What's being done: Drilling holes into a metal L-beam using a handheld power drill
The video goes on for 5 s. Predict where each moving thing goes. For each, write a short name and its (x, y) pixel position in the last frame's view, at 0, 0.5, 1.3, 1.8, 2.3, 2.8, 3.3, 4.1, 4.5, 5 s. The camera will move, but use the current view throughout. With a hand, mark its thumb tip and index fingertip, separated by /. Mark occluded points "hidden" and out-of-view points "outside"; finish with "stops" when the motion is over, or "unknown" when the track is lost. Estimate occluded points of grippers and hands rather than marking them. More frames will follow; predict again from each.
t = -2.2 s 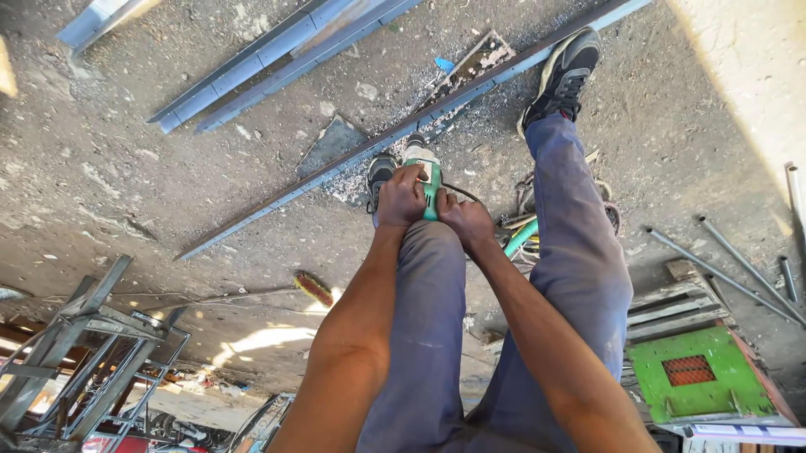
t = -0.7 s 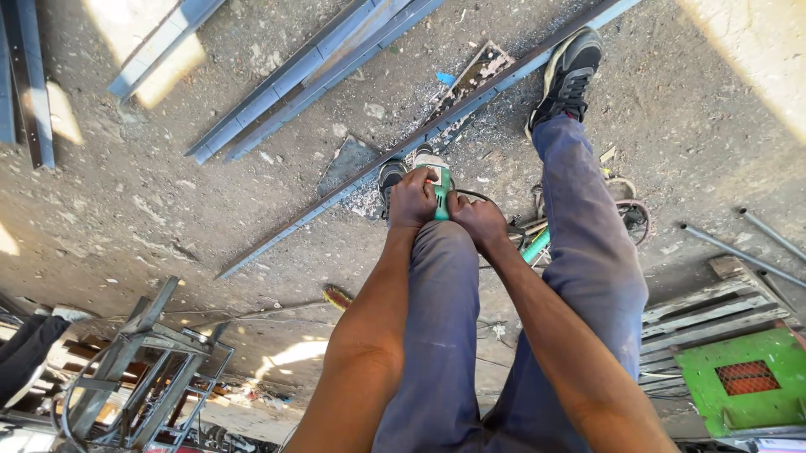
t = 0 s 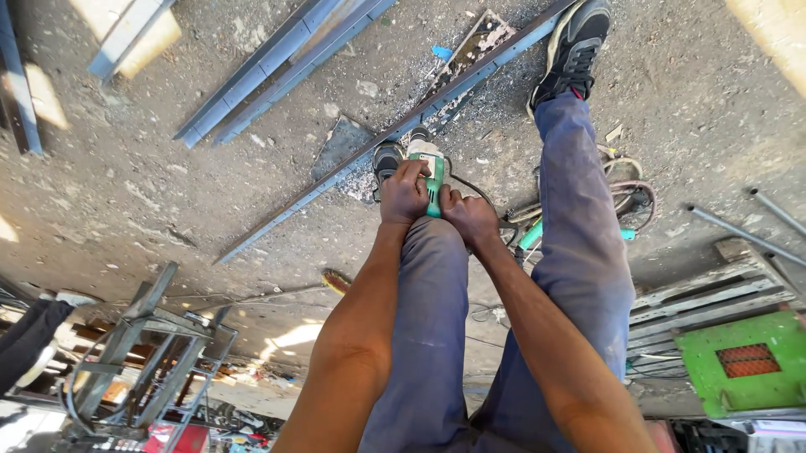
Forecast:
green handheld power drill: (427, 176) (425, 181) (422, 182) (446, 175) (450, 171) (452, 172) (453, 171) (458, 163) (458, 160) (455, 156)
left hand: (418, 178)/(427, 179) (414, 184)/(424, 184) (409, 178)/(414, 169) (466, 180)/(442, 166) (470, 170)/(447, 156) (470, 170)/(450, 156) (470, 162)/(449, 154) (448, 162)/(463, 153) (449, 158)/(466, 149) (442, 151)/(463, 142)
right hand: (454, 209)/(449, 190) (457, 205)/(448, 188) (455, 204)/(444, 190) (468, 218)/(469, 182) (472, 216)/(474, 180) (476, 216)/(477, 178) (478, 214)/(479, 176) (484, 198)/(480, 173) (485, 196)/(480, 170) (477, 196)/(475, 170)

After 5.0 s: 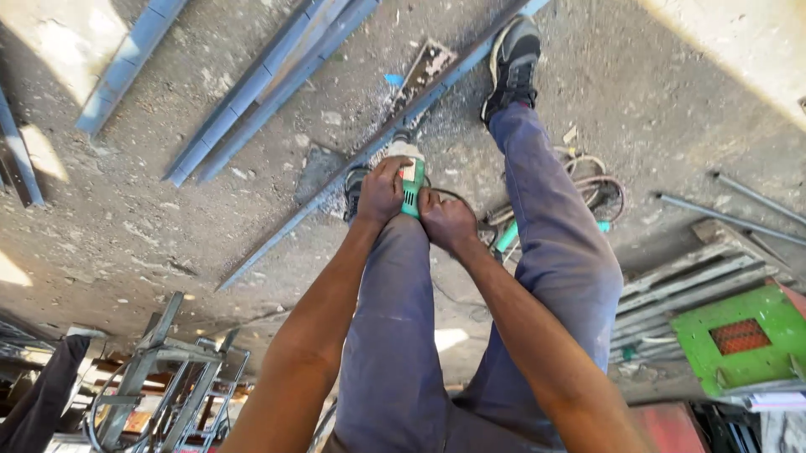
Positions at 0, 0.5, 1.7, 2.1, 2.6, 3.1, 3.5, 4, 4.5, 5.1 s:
left hand: (395, 174)/(413, 163) (391, 173)/(409, 163) (434, 176)/(395, 163) (431, 174)/(392, 158) (431, 174)/(395, 160) (430, 175)/(395, 161) (433, 173)/(396, 159) (432, 172)/(393, 158) stops

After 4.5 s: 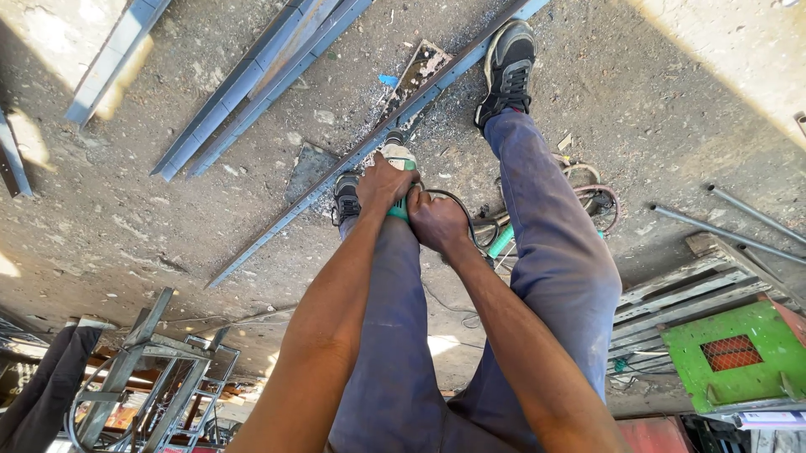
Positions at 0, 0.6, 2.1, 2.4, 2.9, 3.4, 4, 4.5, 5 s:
green handheld power drill: (398, 179) (396, 184) (422, 184) (441, 178) (451, 175) (448, 174) (445, 171) (444, 170) (434, 168)
left hand: (421, 175)/(382, 163) (418, 174)/(377, 162) (446, 180)/(422, 166) (457, 170)/(438, 165) (469, 164)/(443, 155) (463, 160)/(441, 154) (458, 159)/(439, 155) (451, 155)/(432, 153) (434, 171)/(436, 162)
right hand: (421, 210)/(417, 186) (418, 210)/(415, 191) (441, 234)/(445, 188) (465, 227)/(462, 181) (485, 220)/(473, 176) (484, 216)/(470, 173) (477, 208)/(467, 168) (476, 207)/(466, 166) (473, 199)/(455, 169)

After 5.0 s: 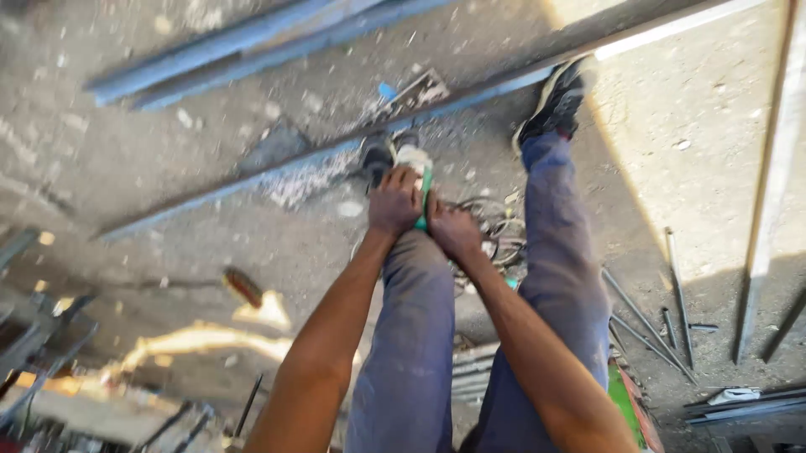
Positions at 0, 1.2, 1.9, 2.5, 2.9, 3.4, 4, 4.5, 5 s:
left hand: (415, 187)/(418, 179) (418, 188)/(425, 183) (406, 183)/(416, 181) (405, 180)/(414, 178) (406, 179)/(415, 179) (403, 172)/(416, 170) stops
right hand: (440, 222)/(432, 191) (449, 204)/(438, 183) (443, 200)/(433, 183) (444, 201)/(434, 183) (443, 201)/(435, 188) (441, 203)/(437, 195) stops

